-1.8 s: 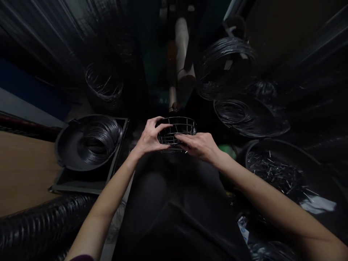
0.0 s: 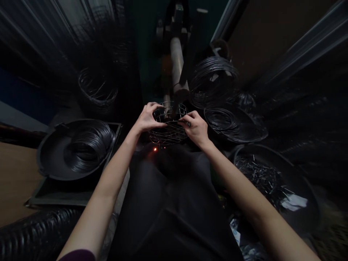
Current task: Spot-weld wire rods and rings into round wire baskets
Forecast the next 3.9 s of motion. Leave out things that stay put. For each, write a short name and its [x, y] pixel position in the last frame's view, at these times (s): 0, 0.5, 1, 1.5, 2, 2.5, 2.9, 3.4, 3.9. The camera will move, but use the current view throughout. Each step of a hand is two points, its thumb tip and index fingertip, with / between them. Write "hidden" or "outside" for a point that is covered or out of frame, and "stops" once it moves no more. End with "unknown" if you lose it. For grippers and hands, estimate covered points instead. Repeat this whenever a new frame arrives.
round wire grid basket: [169, 125] [169, 121] [166, 133] [174, 135] [175, 131] [173, 133] [169, 126] [171, 122] [173, 123]
left hand: [166, 126]/[164, 109] [156, 133]/[145, 111] [158, 144]/[147, 120] [166, 145]/[167, 128] [168, 138]/[168, 122] [167, 134]/[165, 116] [167, 126]/[164, 106] [167, 122]/[162, 98] [154, 136]/[143, 121]
right hand: [180, 121]/[180, 121] [205, 149]/[197, 152] [185, 160]/[183, 151] [177, 145]/[172, 140] [178, 137]/[174, 135] [179, 132]/[176, 129] [179, 123]/[179, 123] [192, 125]/[192, 119] unknown

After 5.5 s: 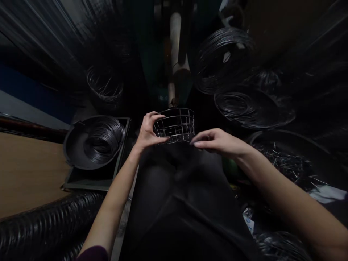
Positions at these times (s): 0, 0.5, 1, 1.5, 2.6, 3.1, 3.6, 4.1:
round wire grid basket: [175, 126] [178, 127] [178, 121] [175, 121] [170, 111] [171, 124] [175, 124] [175, 120]
short wire rods: [191, 144] [176, 130] hidden hidden hidden hidden hidden hidden
left hand: [168, 137]/[161, 116] [172, 137]/[171, 119] [172, 130]/[170, 112] [172, 125]/[168, 107] [162, 121]/[151, 99] [160, 132]/[158, 115] [168, 132]/[168, 118] [169, 127]/[169, 110]
right hand: [191, 143]/[189, 143] [179, 138]/[175, 124] [179, 127]/[174, 122] [178, 122]/[175, 117] [208, 123]/[199, 128] [188, 144]/[187, 138] [178, 132]/[173, 127] [179, 125]/[176, 123]

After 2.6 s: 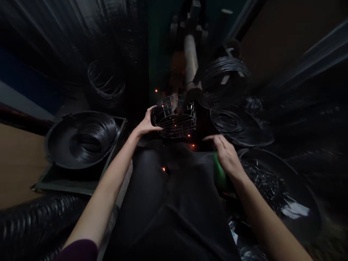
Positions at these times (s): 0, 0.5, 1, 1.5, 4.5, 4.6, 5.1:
round wire grid basket: [174, 119] [174, 131] [178, 132] [178, 128] [145, 168] stops
left hand: [165, 127]/[157, 104] [163, 138]/[163, 121] [171, 139]/[173, 125] [172, 134]/[175, 118] [74, 240]/[78, 240] [73, 241]/[77, 245] [108, 234]/[107, 237]
right hand: [211, 136]/[201, 140] [190, 154]/[188, 147] [181, 140]/[176, 134] [182, 134]/[179, 131] unknown

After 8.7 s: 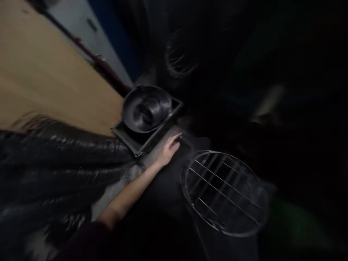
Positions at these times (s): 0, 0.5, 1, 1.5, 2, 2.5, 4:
round wire grid basket: [224, 193] [224, 193] [224, 193] [224, 193] [218, 183] [218, 178] [217, 184]
thin wire ring: hidden [145, 113] [163, 130] [211, 175] [218, 183] [217, 179] [216, 184]
left hand: [175, 143]/[177, 134] [151, 119]/[149, 119] [119, 117]/[120, 116] [195, 138]/[194, 137] [212, 158]/[214, 151] [209, 153]/[214, 148] [211, 156]/[219, 152]

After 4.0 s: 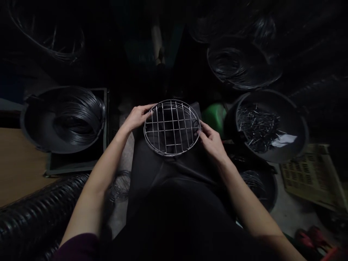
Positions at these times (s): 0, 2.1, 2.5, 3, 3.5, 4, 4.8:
round wire grid basket: [172, 128] [179, 119] [179, 119] [176, 121] [177, 121] [177, 114] [169, 82]
short wire rods: hidden hidden hidden [240, 123] [234, 120] [180, 121] [169, 89]
left hand: [156, 113]/[159, 106] [172, 126]/[176, 99] [170, 127]/[176, 101] [169, 129]/[171, 101] [171, 133]/[169, 109] [168, 127]/[171, 104] [160, 101]/[158, 70]
right hand: [196, 131]/[195, 120] [259, 121]/[258, 116] [240, 117]/[237, 117] [240, 121]/[241, 119] [244, 119]/[244, 118] [181, 121]/[178, 119] [174, 92]/[168, 88]

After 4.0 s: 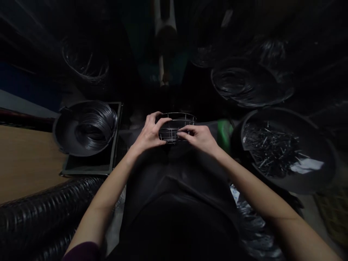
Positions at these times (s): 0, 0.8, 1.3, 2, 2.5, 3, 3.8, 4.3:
round wire grid basket: [176, 128] [169, 100] [168, 104] [166, 98] [163, 95] [163, 88] [162, 105] [169, 103]
short wire rods: [177, 136] [168, 107] [167, 110] hidden hidden hidden hidden hidden
left hand: [167, 140]/[170, 119] [161, 116]/[159, 91] [159, 117]/[159, 94] [160, 108]/[157, 84] [159, 101]/[150, 70] [160, 90]/[149, 57] [156, 117]/[150, 95] [163, 113]/[161, 93]
right hand: [177, 135]/[177, 134] [171, 110]/[167, 106] [171, 112]/[165, 109] [168, 102]/[166, 98] [174, 92]/[175, 91] [173, 77]/[176, 78] [175, 121]/[174, 118] [172, 110]/[168, 107]

